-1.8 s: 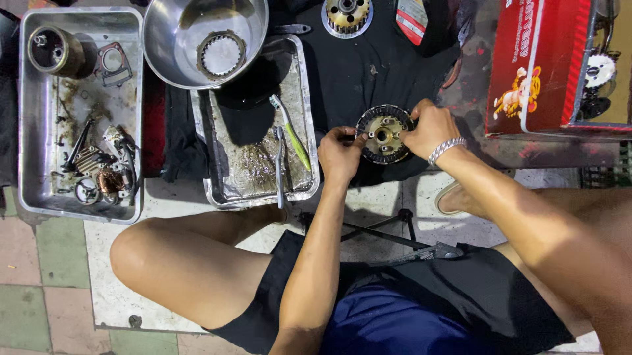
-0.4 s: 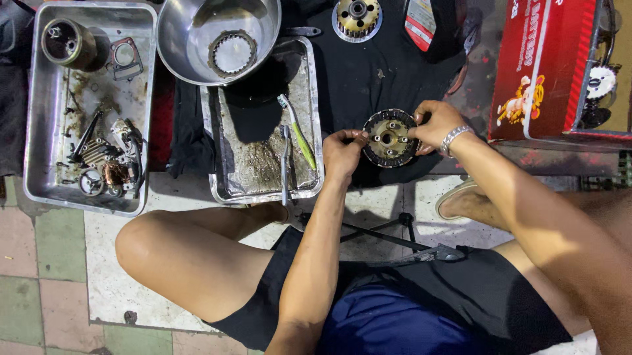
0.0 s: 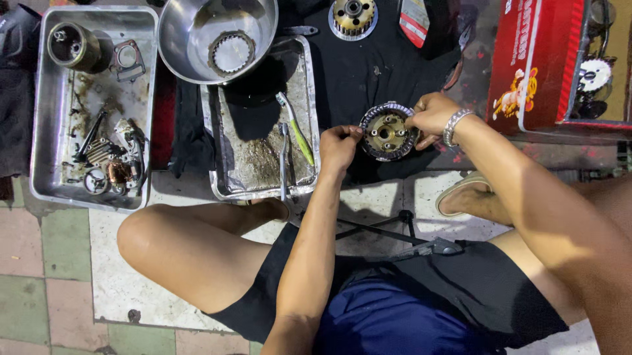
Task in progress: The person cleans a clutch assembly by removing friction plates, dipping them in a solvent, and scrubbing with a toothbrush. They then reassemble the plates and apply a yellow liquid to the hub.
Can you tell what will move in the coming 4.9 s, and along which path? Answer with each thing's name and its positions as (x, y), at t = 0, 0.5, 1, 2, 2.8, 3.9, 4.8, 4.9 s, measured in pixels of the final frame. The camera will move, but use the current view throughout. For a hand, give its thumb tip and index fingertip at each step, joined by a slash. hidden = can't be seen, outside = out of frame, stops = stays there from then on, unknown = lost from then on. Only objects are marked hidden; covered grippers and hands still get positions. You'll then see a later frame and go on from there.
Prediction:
black tabbed friction plate: (388, 132) (388, 132) (387, 133) (386, 134) (384, 136) (379, 142) (376, 135) (376, 133)
left hand: (359, 129)/(359, 131) (356, 133)/(359, 132) (354, 133)/(357, 132) (363, 138)/(356, 131) (361, 131)/(355, 126) (358, 139)/(350, 133) (348, 135)/(344, 131) (347, 133)/(343, 129)
right hand: (404, 123)/(413, 123) (404, 114)/(406, 122) (408, 110)/(406, 122) (414, 140)/(417, 141) (412, 135)/(416, 141) (412, 156)/(410, 158) (412, 145)/(409, 143) (413, 144)/(410, 140)

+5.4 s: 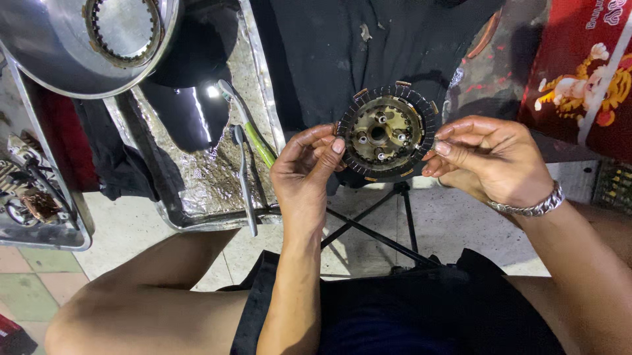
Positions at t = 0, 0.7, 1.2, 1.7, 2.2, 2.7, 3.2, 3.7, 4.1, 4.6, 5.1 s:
black tabbed friction plate: (387, 133) (382, 134) (381, 134) (387, 139) (388, 137) (391, 139) (394, 140) (385, 161) (368, 161) (381, 151) (378, 141)
left hand: (340, 146)/(331, 129) (335, 145)/(325, 131) (333, 144)/(324, 129) (338, 148)/(330, 133) (335, 146)/(325, 132) (335, 146)/(327, 133) (337, 147)/(327, 133) (365, 200)/(359, 196) (378, 198)/(366, 202) (345, 161)/(339, 154) (347, 156)/(339, 153)
right hand: (440, 149)/(436, 141) (444, 151)/(433, 142) (441, 158)/(432, 143) (438, 148)/(431, 152) (438, 160)/(431, 151) (443, 150)/(432, 153) (448, 139)/(434, 154) (455, 121)/(443, 135) (408, 169)/(403, 153) (420, 150)/(423, 131) (417, 133)/(423, 121)

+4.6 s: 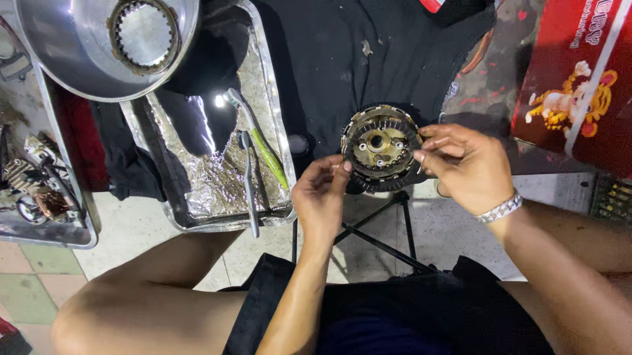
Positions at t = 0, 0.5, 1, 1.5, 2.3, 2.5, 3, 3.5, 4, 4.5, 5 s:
black tabbed friction plate: (383, 155) (382, 146) (378, 146) (378, 145) (380, 142) (379, 141) (380, 133) (388, 136) stops
toothed steel clutch ring: (144, 35) (144, 35) (144, 35) (144, 35) (144, 35) (144, 35) (144, 35) (144, 35) (144, 35) (156, 14) (107, 11)
left hand: (348, 164)/(343, 159) (351, 160)/(343, 157) (349, 157)/(342, 158) (350, 160)/(340, 146) (354, 158)/(342, 143) (354, 161)/(340, 145) (354, 156)/(338, 137) (357, 159)/(342, 137) (221, 104)/(217, 100) (175, 24)/(149, 11) (66, 47)/(67, 31)
right hand: (419, 157)/(422, 139) (416, 141)/(422, 129) (410, 138)/(418, 128) (411, 136)/(417, 123) (412, 148)/(421, 127) (409, 149)/(415, 129) (406, 134)/(413, 111) (416, 127)/(431, 93) (394, 145)/(406, 99) (385, 144)/(386, 110) (404, 144)/(405, 114)

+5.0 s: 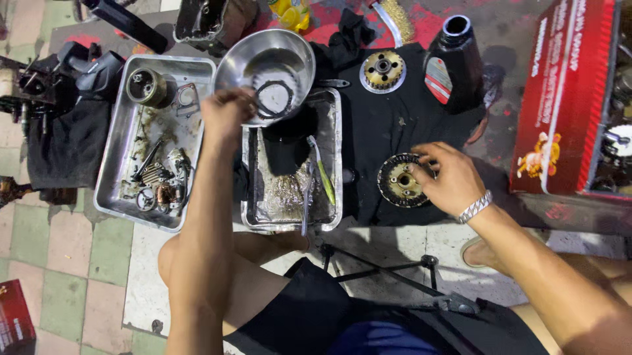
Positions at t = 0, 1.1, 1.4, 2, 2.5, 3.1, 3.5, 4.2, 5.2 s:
toothed steel clutch ring: (271, 87) (406, 159) (406, 161) (408, 176) stops
left hand: (247, 97)/(251, 91) (375, 159)/(376, 152) (375, 159)/(377, 155) (386, 190)/(382, 177) (385, 187)/(378, 172) (386, 171)/(384, 157) (387, 169)/(384, 157) (387, 169)/(384, 156) (379, 185)/(376, 167)
right hand: (412, 166)/(414, 151) (442, 173)/(437, 168) (443, 173)/(439, 165) (432, 188)/(437, 171) (429, 189)/(434, 174) (425, 170)/(428, 156) (425, 172)/(426, 157) (424, 168)/(428, 156) (384, 155)/(396, 156)

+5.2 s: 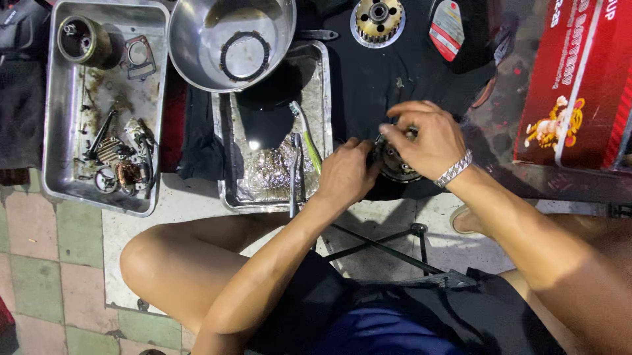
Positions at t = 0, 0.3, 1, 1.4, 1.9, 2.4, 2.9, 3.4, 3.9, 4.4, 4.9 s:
round metal clutch basket assembly: (399, 156) (399, 156) (399, 156) (399, 156) (399, 156) (399, 156) (407, 151) (410, 151) (421, 151) (422, 145) (416, 138)
toothed steel clutch ring: (399, 156) (399, 156) (399, 156) (399, 156) (399, 156) (399, 156) (405, 151) (409, 148) (419, 149) hidden hidden
left hand: (375, 164)/(370, 143) (368, 167)/(364, 148) (392, 172)/(401, 162) (395, 174)/(407, 160) (394, 173)/(403, 161) (397, 174)/(410, 162) (394, 174)/(410, 164) (389, 170)/(411, 157) (412, 176)/(421, 163) (390, 127)/(395, 124) (370, 133)/(368, 123)
right hand: (381, 130)/(395, 131) (433, 117)/(436, 97) (444, 162)/(443, 143) (443, 163)/(443, 144) (441, 164)/(443, 144) (432, 188)/(422, 160) (433, 174)/(431, 175) (434, 173)/(426, 165) (461, 143)/(450, 135) (450, 143)/(441, 130) (407, 177)/(404, 108)

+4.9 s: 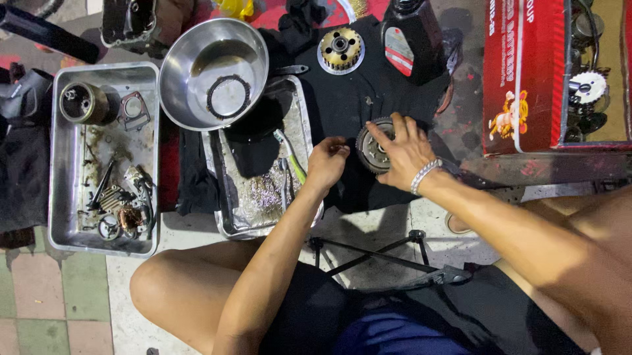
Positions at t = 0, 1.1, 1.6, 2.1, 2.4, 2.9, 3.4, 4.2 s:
round metal clutch basket assembly: (383, 146) (386, 145) (387, 145) (386, 148) (380, 157) (384, 160) (384, 162) (388, 166)
left hand: (345, 147)/(343, 140) (379, 164)/(366, 142) (376, 163)/(356, 149) (376, 170)/(358, 148) (370, 169)/(363, 156) (375, 191)/(370, 167) (375, 180)/(373, 174) (367, 171)/(368, 166)
right hand: (382, 181)/(368, 121) (390, 156)/(390, 116) (390, 154)/(390, 115) (393, 169)/(387, 115) (382, 192)/(380, 120) (390, 173)/(381, 126) (384, 189)/(376, 127) (390, 201)/(384, 126)

